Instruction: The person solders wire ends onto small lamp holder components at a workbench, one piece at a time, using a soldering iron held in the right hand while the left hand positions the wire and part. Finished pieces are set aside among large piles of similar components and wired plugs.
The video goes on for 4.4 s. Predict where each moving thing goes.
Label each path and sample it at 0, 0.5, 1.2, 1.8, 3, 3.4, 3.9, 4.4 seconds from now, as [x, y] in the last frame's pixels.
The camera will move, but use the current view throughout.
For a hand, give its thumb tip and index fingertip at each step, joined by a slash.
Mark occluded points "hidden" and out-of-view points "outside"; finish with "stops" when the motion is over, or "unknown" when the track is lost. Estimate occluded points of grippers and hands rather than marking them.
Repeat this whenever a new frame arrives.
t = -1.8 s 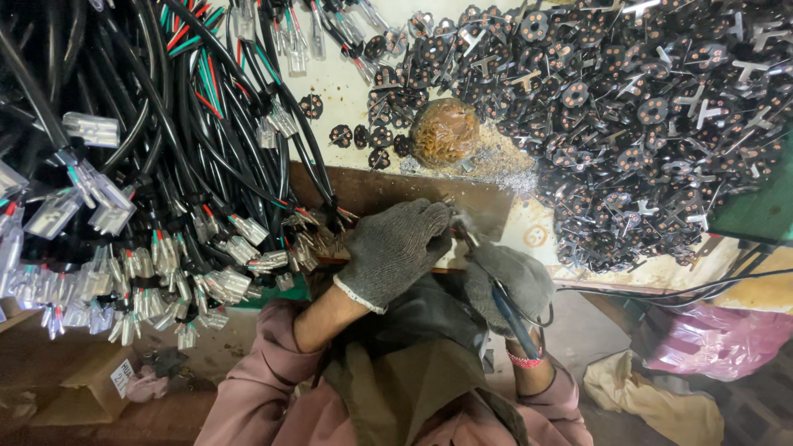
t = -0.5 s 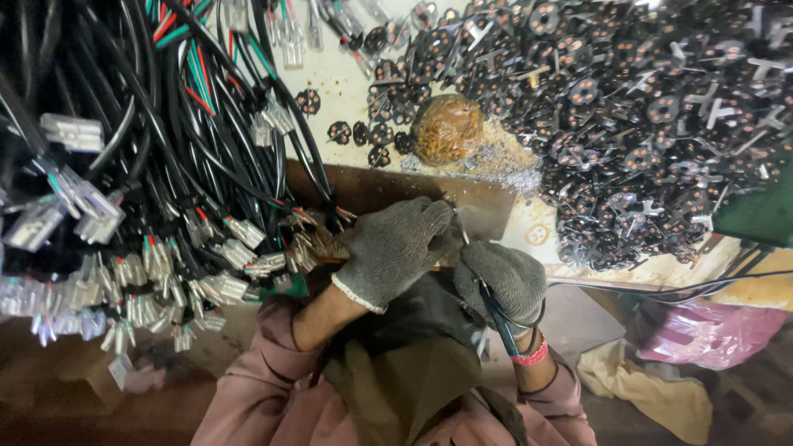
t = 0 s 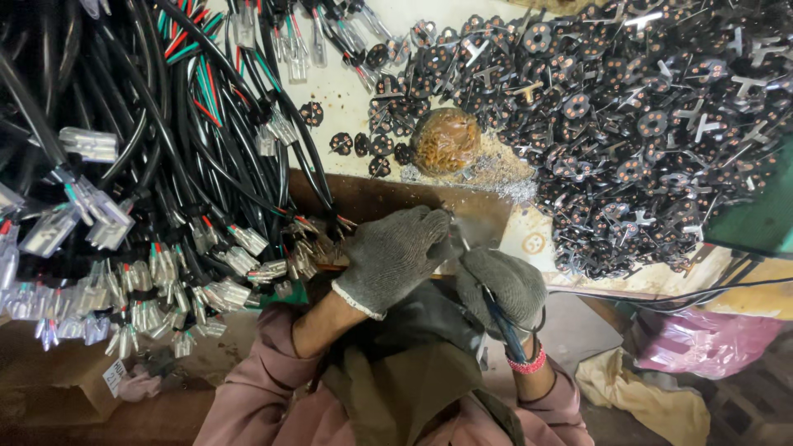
soldering iron with blue handle: [492, 305] [492, 303] [518, 313] [544, 340] [485, 302] [502, 289] [503, 287] [502, 298]
black cable with red and green wires: hidden hidden hidden hidden [455, 271] [442, 248] [428, 247] [444, 244]
left hand: [445, 243]/[442, 230] [447, 245]/[441, 232] [442, 242]/[444, 226] [438, 247]/[436, 238] [446, 230]/[434, 228] [421, 267]/[435, 234] [421, 264]/[422, 221] [417, 278]/[452, 246]
right hand: [461, 275]/[473, 263] [459, 276]/[472, 263] [493, 272]/[503, 252] [444, 279]/[448, 270] [450, 275]/[477, 260] [453, 263]/[496, 248] [443, 263]/[468, 245] [449, 267]/[481, 256]

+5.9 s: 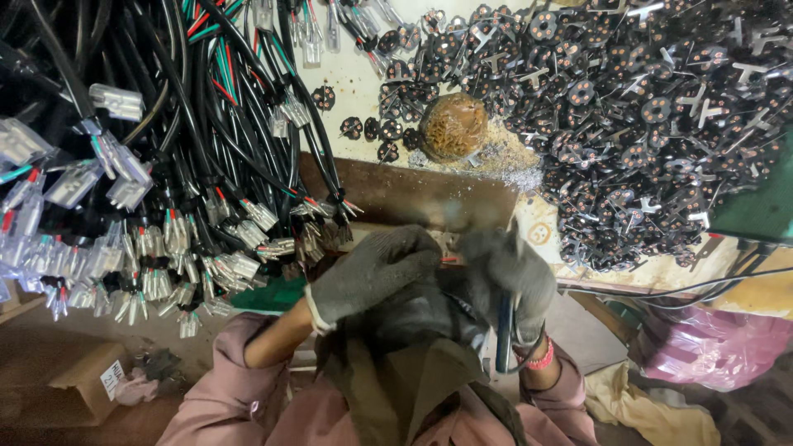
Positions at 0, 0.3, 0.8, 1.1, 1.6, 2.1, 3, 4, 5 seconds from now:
soldering iron with blue handle: [506, 304] [513, 276] [515, 273] [508, 269] [518, 265] [531, 268] [494, 263] [492, 263] [502, 291]
black cable with red and green wires: [444, 260] [446, 252] [451, 243] [434, 220] [454, 230] [420, 131] [444, 216] [454, 225] [450, 217]
round black lamp holder disc with metal tab: [451, 243] [452, 225] [458, 222] [445, 204] [451, 210] [398, 92] [449, 206] [463, 208] [455, 212]
left hand: [432, 263]/[437, 261] [438, 266]/[447, 253] [446, 249]/[451, 242] [431, 238]/[431, 229] [441, 243]/[444, 232] [424, 145]/[415, 137] [424, 250]/[431, 230] [438, 234]/[452, 215] [445, 221]/[443, 211]
right hand: [479, 270]/[486, 255] [459, 247]/[490, 233] [457, 243]/[483, 233] [520, 235]/[517, 224] [464, 243]/[496, 230] [489, 235]/[522, 230] [462, 238]/[478, 218] [454, 235]/[479, 210] [472, 270]/[486, 252]

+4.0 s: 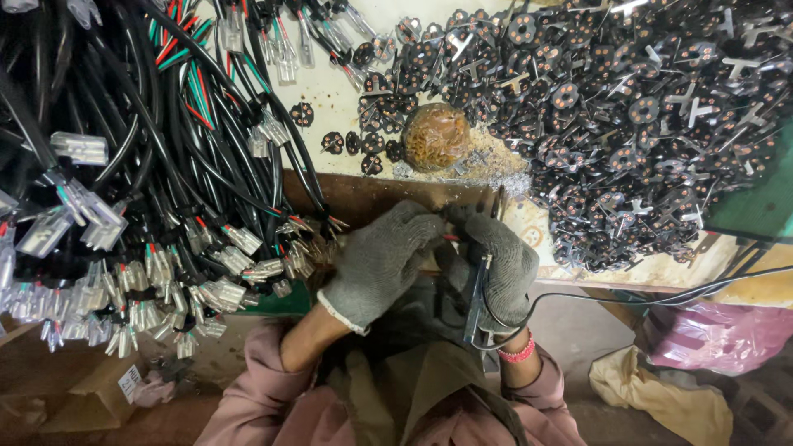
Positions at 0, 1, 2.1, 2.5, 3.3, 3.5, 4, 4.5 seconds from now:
soldering iron with blue handle: [482, 273] [496, 297] [491, 301] [487, 299] [486, 296] [487, 297] [486, 297] [546, 284]
right hand: [443, 244]/[467, 219] [465, 276]/[478, 258] [459, 279]/[470, 260] [454, 276]/[467, 256] [456, 267]/[468, 252] [459, 268]/[469, 254] [458, 271]/[468, 256] [526, 261]/[523, 252]

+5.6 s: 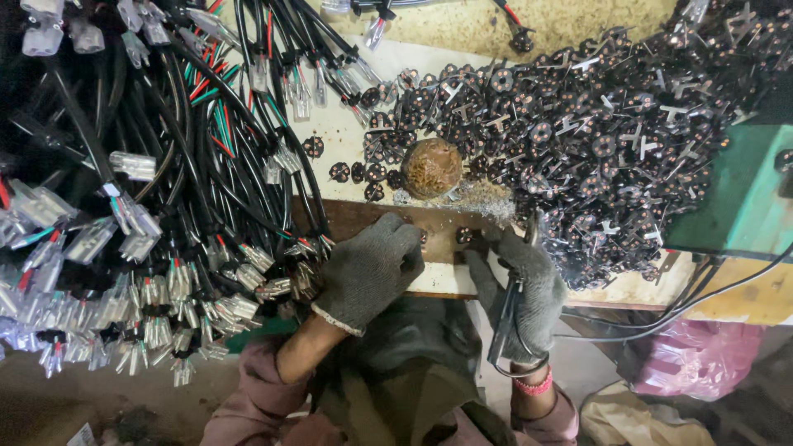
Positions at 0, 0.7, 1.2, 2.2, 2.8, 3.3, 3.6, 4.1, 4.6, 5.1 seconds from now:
soldering iron with blue handle: [512, 295] [537, 340] [479, 289] [529, 289] [524, 320] [499, 306] [503, 309] [502, 316] [498, 303] [499, 333]
black cable with red and green wires: hidden hidden hidden hidden [276, 233] [427, 260] [431, 271] [438, 282] [436, 270] [441, 284]
left hand: [414, 250]/[411, 247] [418, 266]/[417, 257] [440, 290]/[441, 259] [317, 202]/[296, 162] [403, 257]/[390, 204] [432, 297]/[426, 294] [422, 280]/[418, 274] [420, 300]/[422, 281] [419, 285]/[422, 267] [432, 302]/[431, 286]
right hand: [471, 252]/[497, 236] [491, 282]/[500, 265] [465, 263]/[478, 233] [503, 258]/[527, 250] [485, 272]/[490, 260] [473, 282]/[466, 281] [476, 277]/[495, 269] [442, 291]/[462, 278] [442, 274]/[458, 264] [440, 283]/[450, 270]

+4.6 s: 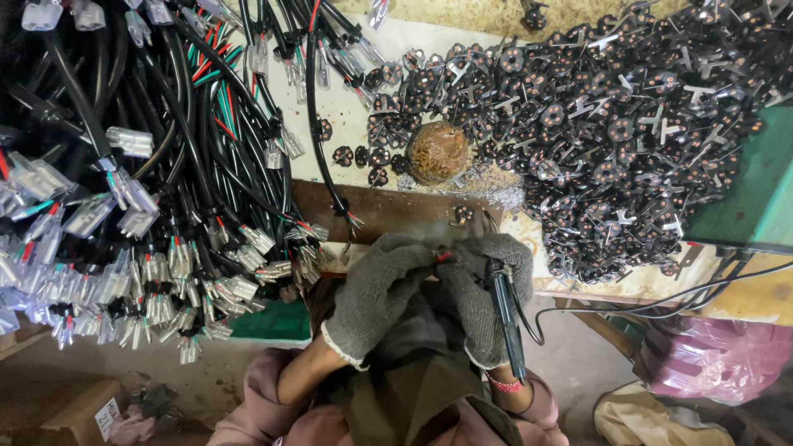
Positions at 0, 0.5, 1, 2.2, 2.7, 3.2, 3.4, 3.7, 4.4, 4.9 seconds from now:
soldering iron with blue handle: [502, 294] [503, 324] [496, 294] [513, 290] [490, 268] [498, 274] [488, 275] [507, 313] [494, 306] [496, 306]
round black lamp holder disc with metal tab: [462, 216] [462, 216] [462, 216] [462, 216] [460, 215] [456, 224] [447, 223] stops
black cable with red and green wires: [439, 258] [444, 272] [438, 283] [445, 270] [388, 187] [433, 236] [440, 233] [444, 231] hidden hidden
left hand: [422, 273]/[425, 255] [434, 291]/[433, 274] [423, 295]/[425, 279] [438, 280]/[438, 266] [401, 176]/[396, 180] [428, 246]/[420, 234] [436, 243]/[430, 235] [441, 240]/[436, 240] stops
right hand: [446, 262]/[461, 252] [443, 271]/[454, 259] [446, 291]/[479, 260] [466, 275]/[494, 249] [452, 234]/[486, 216] [464, 249]/[494, 229] [446, 252]/[478, 233] [486, 290]/[488, 270] [473, 290]/[479, 271] [471, 288]/[480, 272]

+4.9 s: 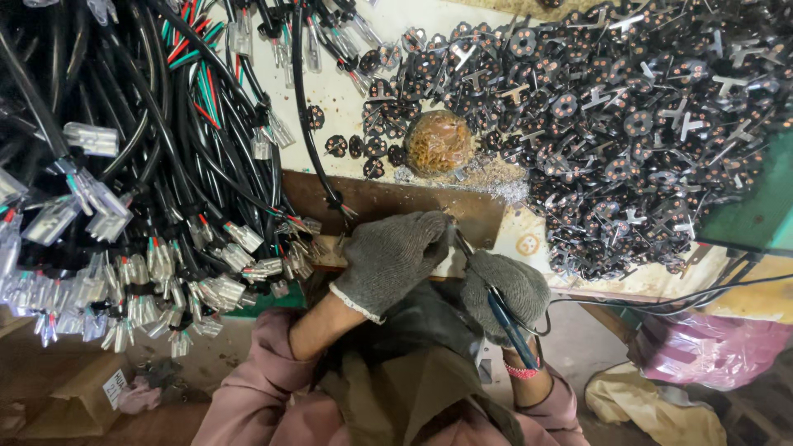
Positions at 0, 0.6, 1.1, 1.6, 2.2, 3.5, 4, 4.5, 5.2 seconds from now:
soldering iron with blue handle: [494, 304] [498, 305] [495, 299] [496, 298] [525, 299] [484, 271] [496, 290] [517, 292] [531, 291]
round black lamp holder disc with metal tab: [450, 222] [450, 222] [448, 220] [447, 219] [448, 224] hidden [438, 226] [443, 240] [377, 160]
black cable with red and green wires: hidden hidden hidden hidden hidden hidden [425, 246] [440, 263] [393, 189]
left hand: [444, 236]/[438, 232] [440, 241]/[438, 232] [443, 243]/[440, 232] [442, 244]/[438, 234] [443, 242]/[443, 229] [451, 250]/[432, 236] [431, 260]/[426, 243] [437, 279]/[440, 264] [394, 209]/[391, 200]
right hand: [470, 285]/[480, 269] [467, 280]/[478, 265] [465, 276]/[478, 264] [467, 276]/[480, 263] [485, 266]/[504, 254] [464, 243]/[484, 219] [453, 273]/[479, 248] [458, 262]/[464, 253] [477, 260]/[497, 242]

